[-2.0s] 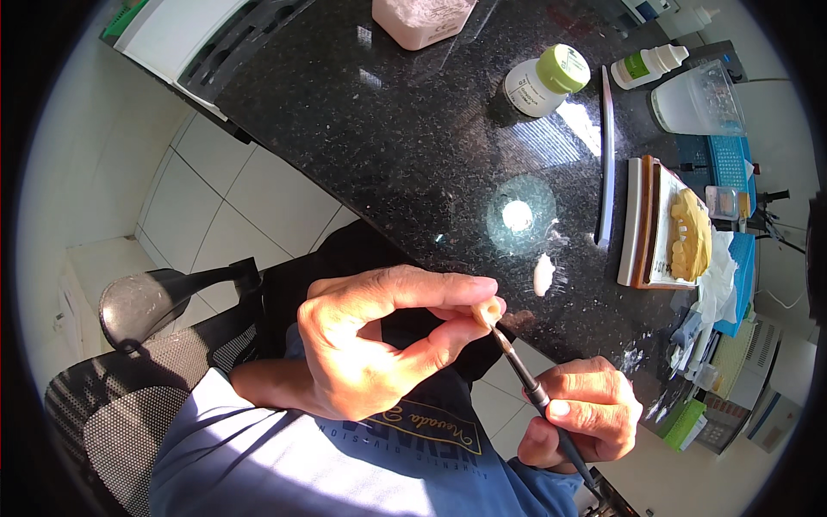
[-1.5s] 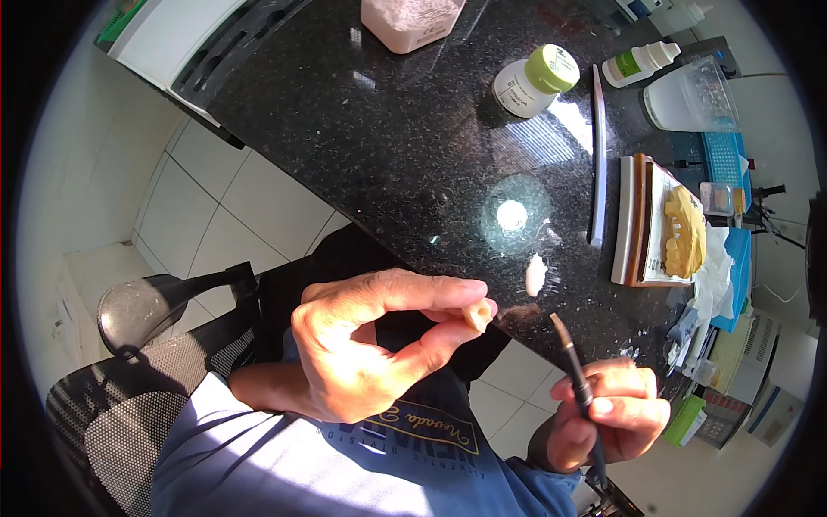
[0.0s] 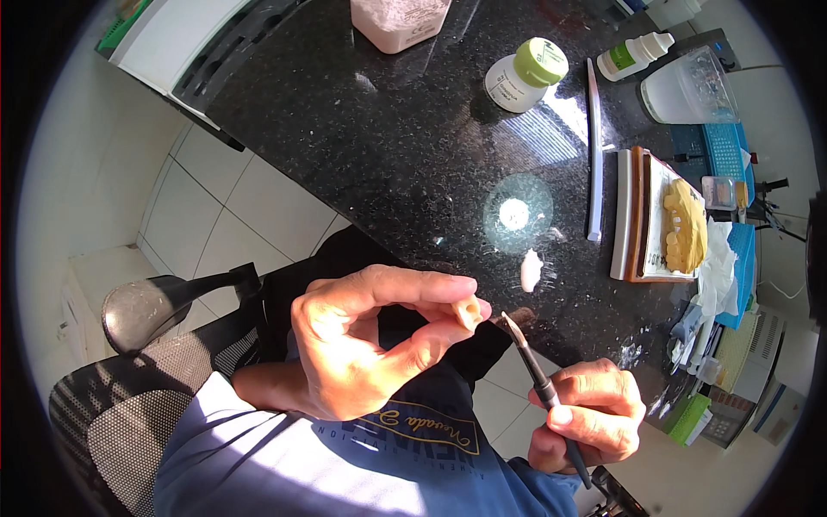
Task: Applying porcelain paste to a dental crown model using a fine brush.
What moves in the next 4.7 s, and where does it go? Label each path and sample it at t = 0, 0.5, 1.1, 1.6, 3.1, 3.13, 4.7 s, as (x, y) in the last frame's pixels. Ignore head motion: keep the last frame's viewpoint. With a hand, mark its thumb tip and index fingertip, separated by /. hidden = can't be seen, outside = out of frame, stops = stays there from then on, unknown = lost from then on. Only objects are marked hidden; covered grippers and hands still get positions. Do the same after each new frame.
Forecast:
small ivory dental crown: (468, 311) (472, 312) (463, 314) (455, 317) (462, 314) (461, 314) (516, 384)
fine black-handled brush: (548, 397) (532, 406) (537, 407) (581, 379) (529, 409) (527, 409) (750, 329)
right hand: (519, 418)/(549, 412) (517, 423)/(543, 406) (523, 424)/(550, 409) (555, 371)/(588, 365) (520, 427)/(553, 407) (518, 425)/(550, 404) (749, 315)/(756, 307)

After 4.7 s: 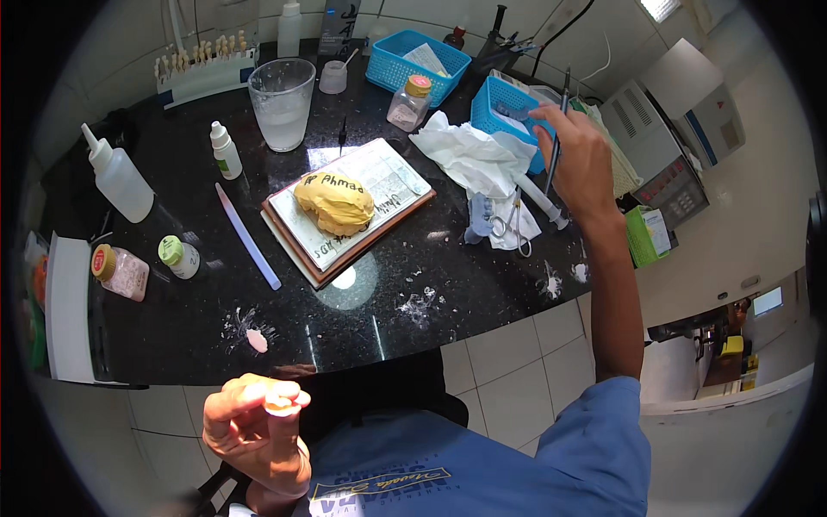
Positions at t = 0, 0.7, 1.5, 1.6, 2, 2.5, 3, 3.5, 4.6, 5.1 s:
small ivory dental crown: (280, 405) (352, 292) (410, 297) (410, 298) (411, 297) (413, 295) (406, 297) (249, 394) (265, 394) (265, 391)
fine black-handled brush: (557, 136) (488, 98) (510, 259) (508, 260) (505, 263) (504, 255) (534, 215) (535, 238) (358, 359) (359, 361)
white paper tissue: (473, 155) (466, 146) (411, 259) (411, 259) (412, 256) (410, 255) (439, 240) (455, 156) stops
left hand: (289, 403)/(251, 390) (358, 311)/(331, 281) (414, 322)/(385, 285) (414, 323)/(386, 286) (418, 321)/(390, 292) (416, 319)/(391, 289) (412, 320)/(379, 285) (259, 403)/(235, 384) (271, 398)/(244, 378) (273, 397)/(246, 377)
right hand: (542, 130)/(540, 117) (451, 102)/(463, 100) (423, 301)/(427, 276) (423, 306)/(427, 280) (416, 322)/(424, 294) (420, 300)/(422, 273) (479, 176)/(473, 170) (588, 234)/(496, 167) (341, 372)/(342, 345) (345, 374)/(342, 347)

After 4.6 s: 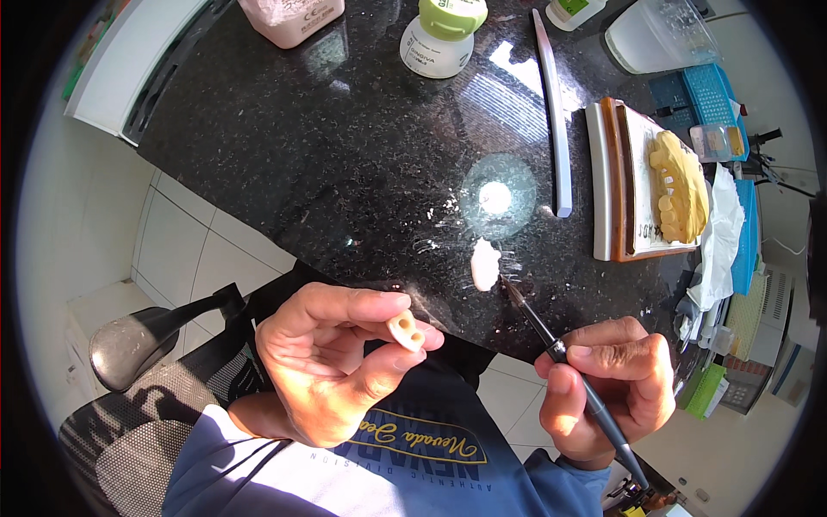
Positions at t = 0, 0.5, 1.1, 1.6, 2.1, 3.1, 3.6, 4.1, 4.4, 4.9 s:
small ivory dental crown: (406, 330) (411, 328) (420, 321) (420, 325) (419, 325) (424, 327) (423, 326) (428, 328) (418, 330) (418, 331)
fine black-handled brush: (576, 381) (577, 385) (527, 430) (517, 426) (517, 427) (515, 426) (516, 423) stops
left hand: (410, 341)/(385, 282) (417, 345)/(391, 285) (419, 342)/(406, 283) (414, 339)/(409, 281) (411, 340)/(407, 281) (417, 342)/(409, 288) (415, 342)/(407, 289) (418, 346)/(414, 289) (417, 350)/(403, 291) (411, 377)/(404, 306)
right hand: (529, 369)/(575, 353) (533, 376)/(577, 358) (503, 442)/(529, 424) (496, 448)/(525, 422) (496, 445)/(526, 424) (493, 445)/(524, 425) (495, 443)/(524, 420) (494, 441)/(529, 422) (495, 444)/(532, 423) (507, 443)/(539, 425)

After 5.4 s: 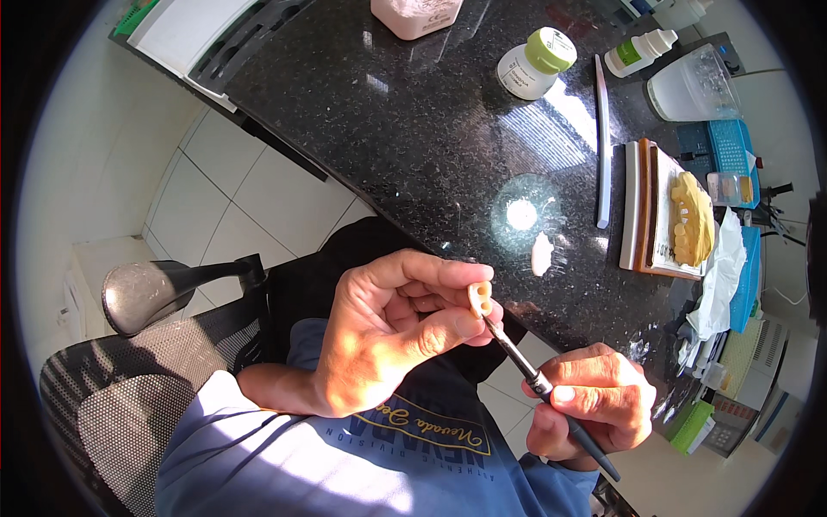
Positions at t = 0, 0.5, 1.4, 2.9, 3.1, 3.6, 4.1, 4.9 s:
small ivory dental crown: (481, 299) (481, 301) (476, 307) (702, 320) (697, 326) (701, 334) (682, 308) (622, 188)
fine black-handled brush: (548, 394) (558, 397) (545, 397) (752, 350) (751, 368) (748, 350) (781, 314) (711, 268)
white paper tissue: (720, 271) (720, 271) (720, 271) (743, 316) (741, 342) (732, 353) (747, 291) (738, 274)
left hand: (468, 320)/(474, 262) (471, 317)/(474, 266) (474, 335)/(458, 281) (695, 341)/(701, 301) (689, 345)/(695, 308) (685, 350)/(706, 315) (666, 328)/(687, 292) (619, 215)/(632, 149)
right hand: (529, 405)/(561, 390) (534, 413)/(571, 395) (528, 407)/(556, 393) (734, 308)/(746, 305) (723, 336)/(739, 329) (711, 348)/(726, 319) (784, 264)/(781, 264) (697, 288)/(723, 258)

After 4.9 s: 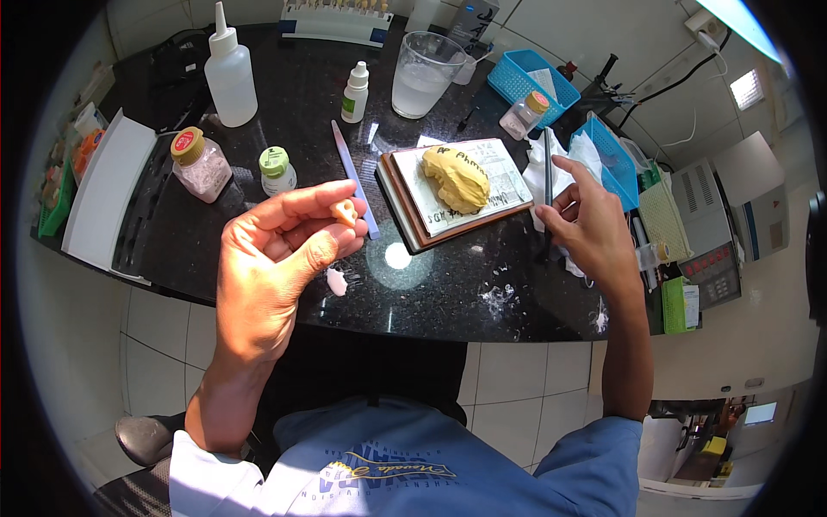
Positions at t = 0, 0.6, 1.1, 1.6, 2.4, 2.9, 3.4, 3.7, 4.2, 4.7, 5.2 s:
small ivory dental crown: (345, 212) (405, 182) (461, 138) (458, 164) (466, 171) (468, 170) (473, 170) (475, 169) (475, 171) (481, 155) (478, 155)
fine black-handled brush: (548, 187) hidden hidden hidden hidden hidden hidden hidden (531, 148) stops
yellow dental cast: (456, 178) (454, 175) (509, 144) (489, 163) (491, 165) (490, 165) (492, 164) (492, 164) (492, 171) (489, 182) (493, 179)
left hand: (347, 230)/(345, 182) (394, 181)/(409, 163) (450, 131)/(457, 128) (447, 155)/(453, 151) (462, 158)/(455, 149) (464, 161)/(459, 149) (465, 161)/(462, 148) (467, 156)/(462, 145) (471, 160)/(460, 144) (486, 189)/(472, 118) (482, 167)/(456, 150)
right hand: (544, 212)/(557, 170) (464, 205)/(472, 148) (496, 175)/(516, 122) (474, 209)/(500, 138) (474, 222)/(504, 142) (470, 223)/(506, 144) (471, 222)/(506, 145) (472, 223)/(504, 145) (477, 229)/(500, 148) (535, 160)/(469, 172) (535, 159)/(464, 170)

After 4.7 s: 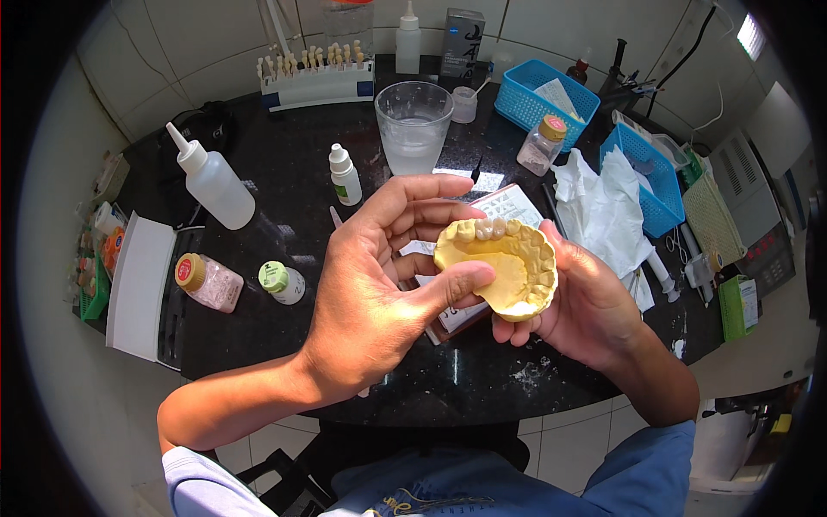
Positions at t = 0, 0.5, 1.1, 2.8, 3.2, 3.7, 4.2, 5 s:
small ivory dental crown: (490, 229) (489, 225) (481, 230) (477, 324) (480, 305) (485, 279) (479, 282) (472, 272)
yellow dental cast: (501, 265) (508, 254) (503, 259) (495, 296) (492, 282) (494, 263) stops
left hand: (496, 279)/(470, 187) (487, 255)/(462, 226) (477, 225)/(459, 229) (466, 329)/(484, 293) (471, 319)/(486, 272) (486, 309)/(453, 197) (472, 286)/(456, 213) (461, 270)/(451, 222)
right hand: (555, 218)/(483, 244) (558, 208)/(479, 239) (556, 213)/(488, 255) (508, 334)/(497, 258) (508, 328)/(487, 240) (493, 335)/(487, 212) (485, 330)/(507, 209) (482, 327)/(500, 212)

